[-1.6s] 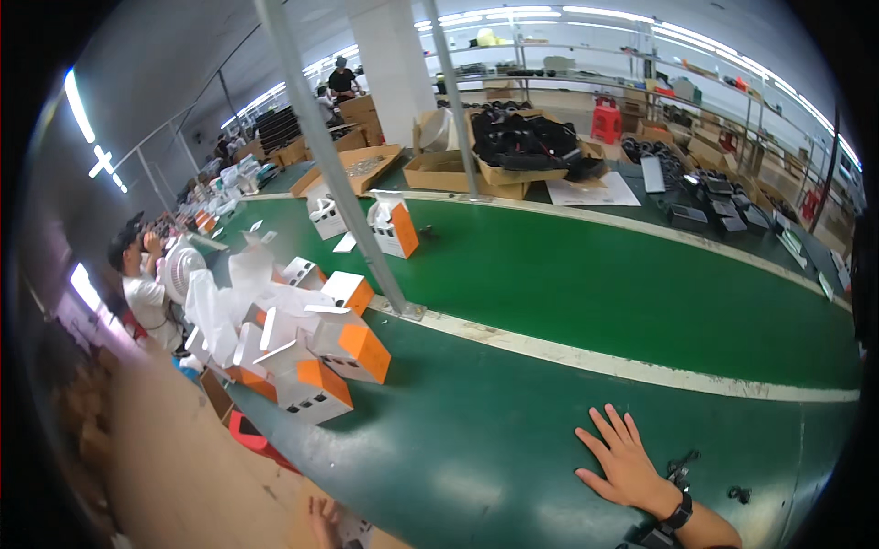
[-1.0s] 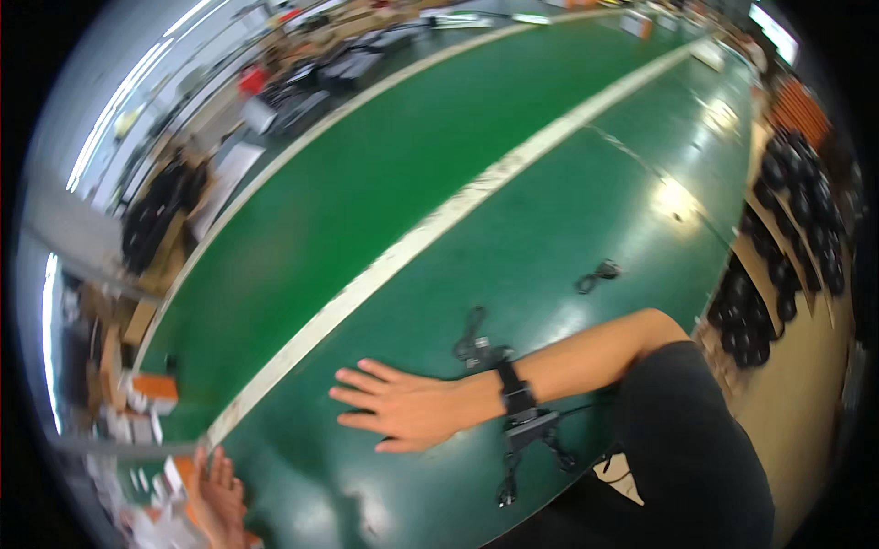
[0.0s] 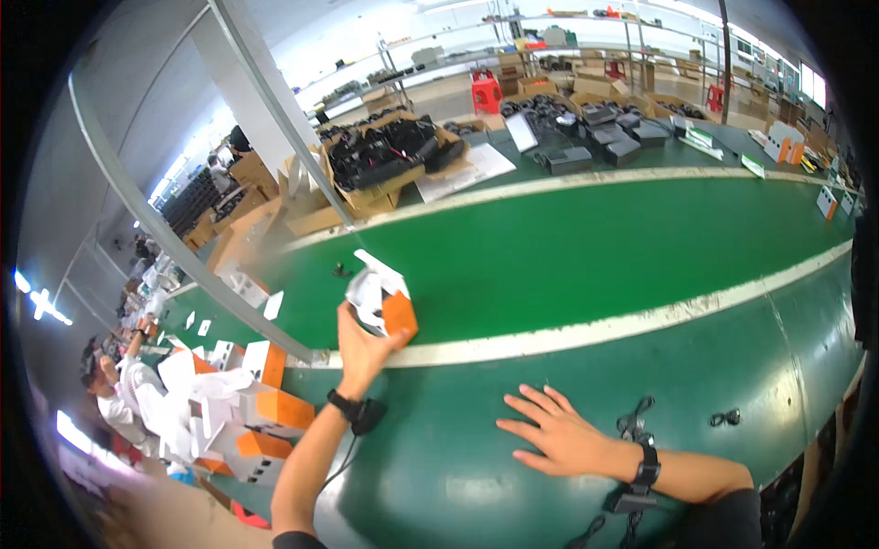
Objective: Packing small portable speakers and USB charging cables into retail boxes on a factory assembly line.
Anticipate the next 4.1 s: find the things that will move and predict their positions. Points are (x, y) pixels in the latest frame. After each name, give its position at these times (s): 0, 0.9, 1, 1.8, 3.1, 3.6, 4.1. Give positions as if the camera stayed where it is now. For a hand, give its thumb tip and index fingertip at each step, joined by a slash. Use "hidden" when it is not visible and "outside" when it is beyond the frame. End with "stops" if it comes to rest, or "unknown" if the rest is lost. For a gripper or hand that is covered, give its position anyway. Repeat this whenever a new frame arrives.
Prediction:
white and orange speaker box: (382, 305) (449, 419) (454, 421) (446, 427) (477, 421) (505, 405) (539, 298)
coiled black USB cable: hidden (594, 396) (600, 400) (433, 425) hidden hidden hidden
left hand: (410, 329)/(359, 298) (470, 422)/(431, 388) (472, 425)/(432, 390) (396, 421)/(417, 392) (462, 452)/(468, 433) (471, 461)/(479, 429) (442, 435)/(414, 376)
right hand: (519, 455)/(504, 422) (614, 418)/(610, 392) (615, 418)/(611, 392) (469, 445)/(458, 424) (492, 454)/(474, 442) (507, 452)/(487, 441) (546, 334)/(564, 299)

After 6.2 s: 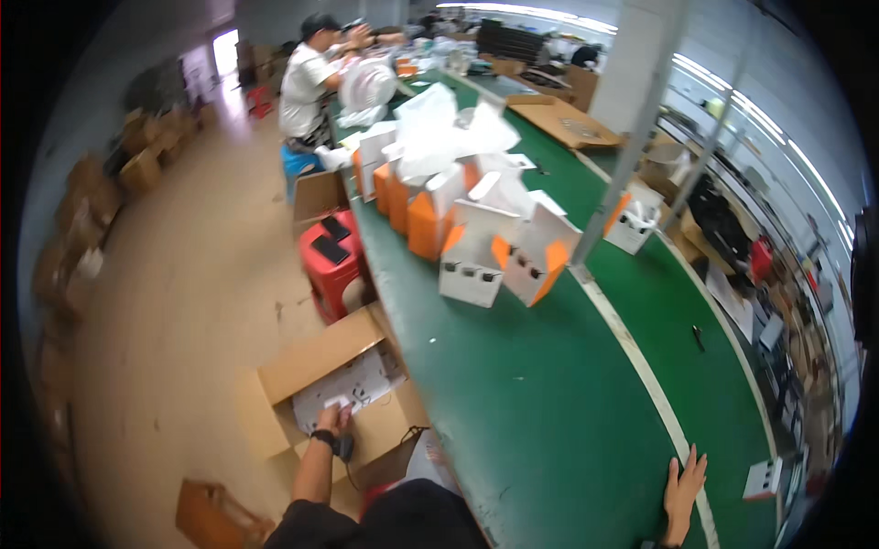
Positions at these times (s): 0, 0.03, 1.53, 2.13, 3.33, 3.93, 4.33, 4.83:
white and orange speaker box: (632, 220) (632, 220) (636, 235) (693, 317) (637, 399) stops
coiled black USB cable: (698, 336) (698, 336) (698, 336) (709, 378) (633, 389) (620, 385) (619, 387) hidden
left hand: (341, 398)/(352, 404) (338, 397)/(348, 403) (639, 248)/(613, 199) (681, 321)/(686, 289) (614, 389)/(628, 352) (612, 389)/(632, 356) (623, 368)/(621, 372) (628, 377)/(635, 369)
right hand: (677, 464)/(699, 449) (676, 464)/(698, 449) (690, 365)/(705, 360) (710, 390)/(715, 382) (656, 422)/(666, 397) (638, 417)/(643, 407) stops

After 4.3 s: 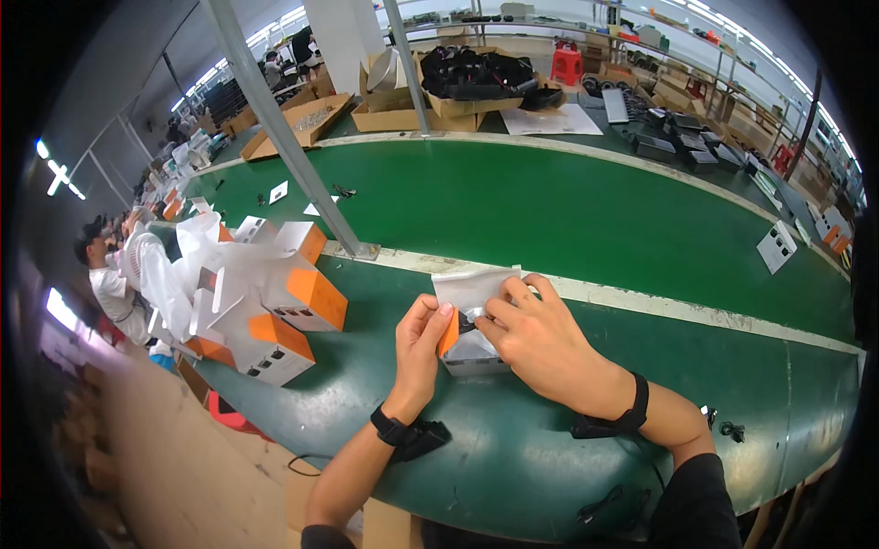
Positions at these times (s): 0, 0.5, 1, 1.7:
left hand: (450, 308)/(455, 309) (467, 307)/(469, 292) (483, 312)/(486, 287) (485, 360)/(501, 340)
right hand: (508, 337)/(500, 322) (513, 331)/(506, 322) (528, 353)/(512, 333) (522, 349)/(514, 336)

